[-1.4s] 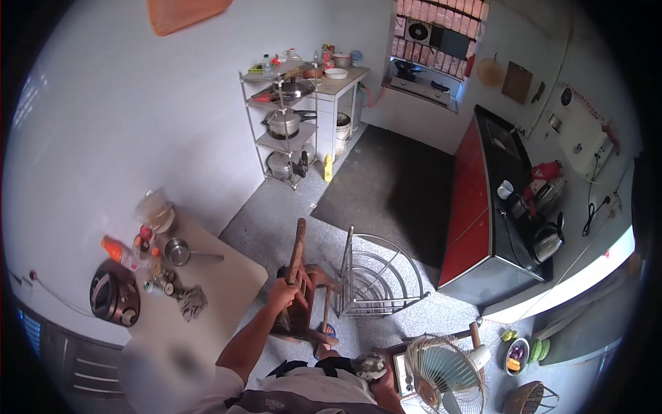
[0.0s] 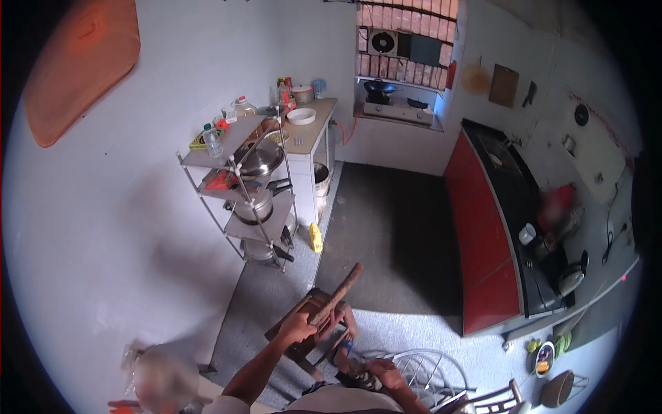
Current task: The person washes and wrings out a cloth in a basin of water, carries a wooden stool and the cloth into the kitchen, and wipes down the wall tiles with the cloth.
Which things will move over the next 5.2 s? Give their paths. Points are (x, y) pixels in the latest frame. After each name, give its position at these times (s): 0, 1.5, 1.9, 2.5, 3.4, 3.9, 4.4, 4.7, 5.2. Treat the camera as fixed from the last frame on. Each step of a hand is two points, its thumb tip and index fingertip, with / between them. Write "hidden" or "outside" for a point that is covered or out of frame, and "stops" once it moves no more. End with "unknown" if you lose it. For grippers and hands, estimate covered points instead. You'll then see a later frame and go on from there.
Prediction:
wooden stool with backrest: (316, 330) (384, 223) (369, 212) (340, 211) (352, 200) (351, 179) (341, 200) (336, 185) (338, 184)
gray cloth: (366, 380) hidden (355, 197) (320, 196) (332, 190) (337, 161) (324, 187) (344, 182) (350, 154)
left hand: (315, 328)/(310, 328) (297, 262)/(296, 261) (349, 253)/(352, 263) (358, 234)/(356, 242) (369, 232)/(365, 233) (345, 229)/(341, 229) (367, 242)/(364, 241) (370, 237)/(369, 237) (306, 137)/(304, 133)
right hand: (368, 368)/(365, 367) (390, 212)/(390, 216) (356, 184)/(355, 187) (317, 186)/(317, 187) (328, 176)/(330, 182) (329, 159)/(336, 159) (317, 178)/(318, 181) (337, 173)/(336, 178) (345, 149)/(341, 152)

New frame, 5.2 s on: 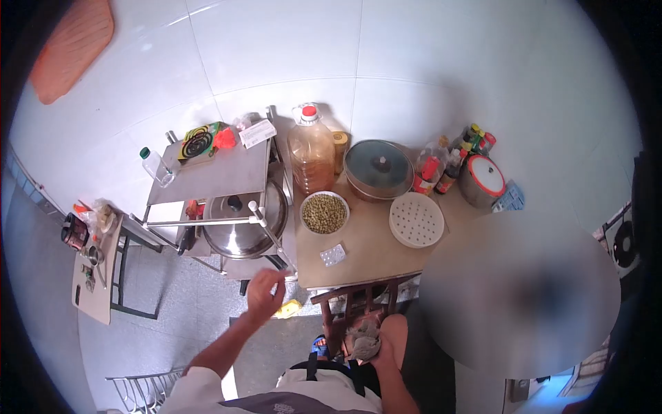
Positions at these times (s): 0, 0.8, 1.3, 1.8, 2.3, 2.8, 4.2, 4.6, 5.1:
gray cloth: (364, 343) (365, 348) (354, 359) (362, 366) (366, 368) (362, 354) (413, 302) (377, 231) (303, 173)
left hand: (281, 283)/(285, 276) (271, 235)/(277, 224) (291, 309)/(294, 305) (320, 365)/(322, 360) (328, 395)/(327, 391) (316, 360)/(316, 356) (370, 223)/(370, 210) (381, 232)/(377, 219) (299, 167)/(290, 161)
right hand: (376, 331)/(364, 327) (377, 336)/(366, 335) (365, 343)/(352, 342) (368, 350)/(357, 353) (362, 353)/(369, 359) (369, 345)/(358, 345) (416, 281)/(411, 288) (400, 245)/(380, 244) (407, 15)/outside

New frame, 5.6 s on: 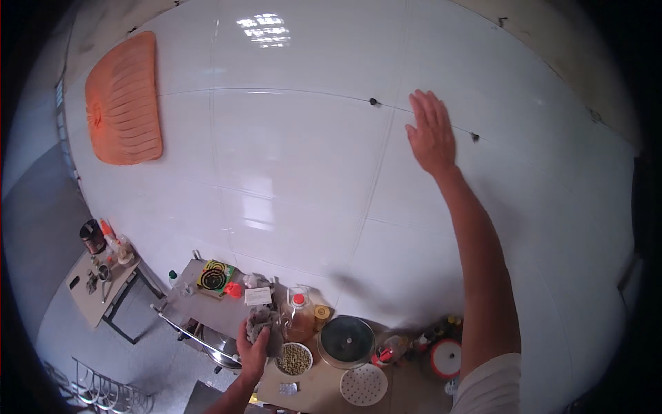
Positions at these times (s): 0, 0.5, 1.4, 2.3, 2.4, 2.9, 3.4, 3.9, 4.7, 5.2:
gray cloth: (264, 327) (258, 227) (251, 203) (262, 195) (302, 201) (248, 193) (258, 197) (269, 196) stops
left hand: (266, 330)/(257, 316) (266, 227)/(249, 216) (257, 200)/(251, 198) (272, 189)/(263, 187) (318, 203)/(310, 196) (250, 184)/(245, 184) (272, 191)/(258, 189) (291, 197)/(264, 190) stops

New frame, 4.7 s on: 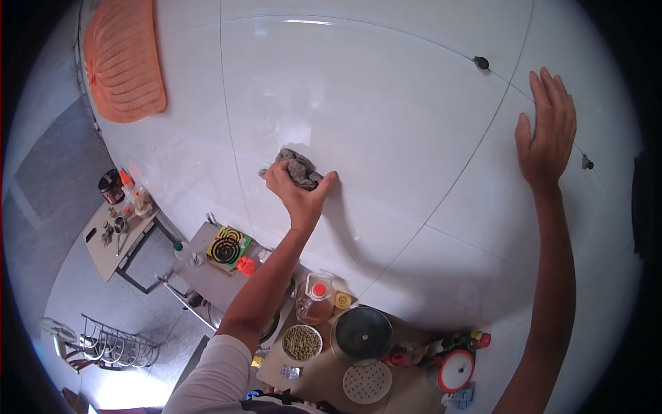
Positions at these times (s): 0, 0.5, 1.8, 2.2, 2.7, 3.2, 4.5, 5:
gray cloth: (296, 170) (295, 169) (296, 169) (287, 172) (323, 185) (409, 211) (443, 220) (384, 223)
left hand: (329, 176)/(289, 162) (326, 174)/(287, 161) (325, 174)/(285, 162) (306, 172)/(285, 160) (334, 201)/(330, 176) (417, 235)/(426, 212) (448, 242)/(466, 217) (398, 236)/(394, 213)

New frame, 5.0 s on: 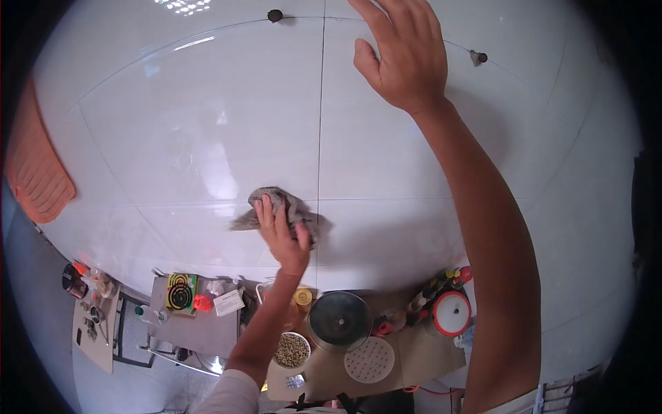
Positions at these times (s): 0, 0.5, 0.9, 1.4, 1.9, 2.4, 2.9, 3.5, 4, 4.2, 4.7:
gray cloth: (281, 215) (311, 206) stops
left hand: (303, 221)/(286, 202) (339, 201)/(305, 187) (339, 199)/(295, 189) stops

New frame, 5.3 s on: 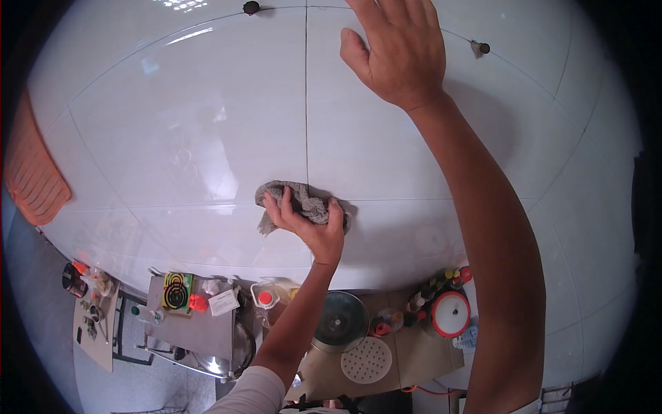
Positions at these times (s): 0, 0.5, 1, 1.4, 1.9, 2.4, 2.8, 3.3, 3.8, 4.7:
gray cloth: (302, 207) (302, 206) (302, 206) (301, 207) (386, 226) (292, 111) (311, 187) (262, 111) (121, 105) (95, 157)
left hand: (331, 201)/(282, 190) (332, 199)/(284, 190) (330, 200)/(284, 190) (326, 202)/(284, 190) (393, 236)/(402, 219) (318, 133)/(308, 80) (326, 210)/(327, 171) (277, 138)/(273, 84) (141, 103)/(124, 72) (79, 136)/(69, 140)

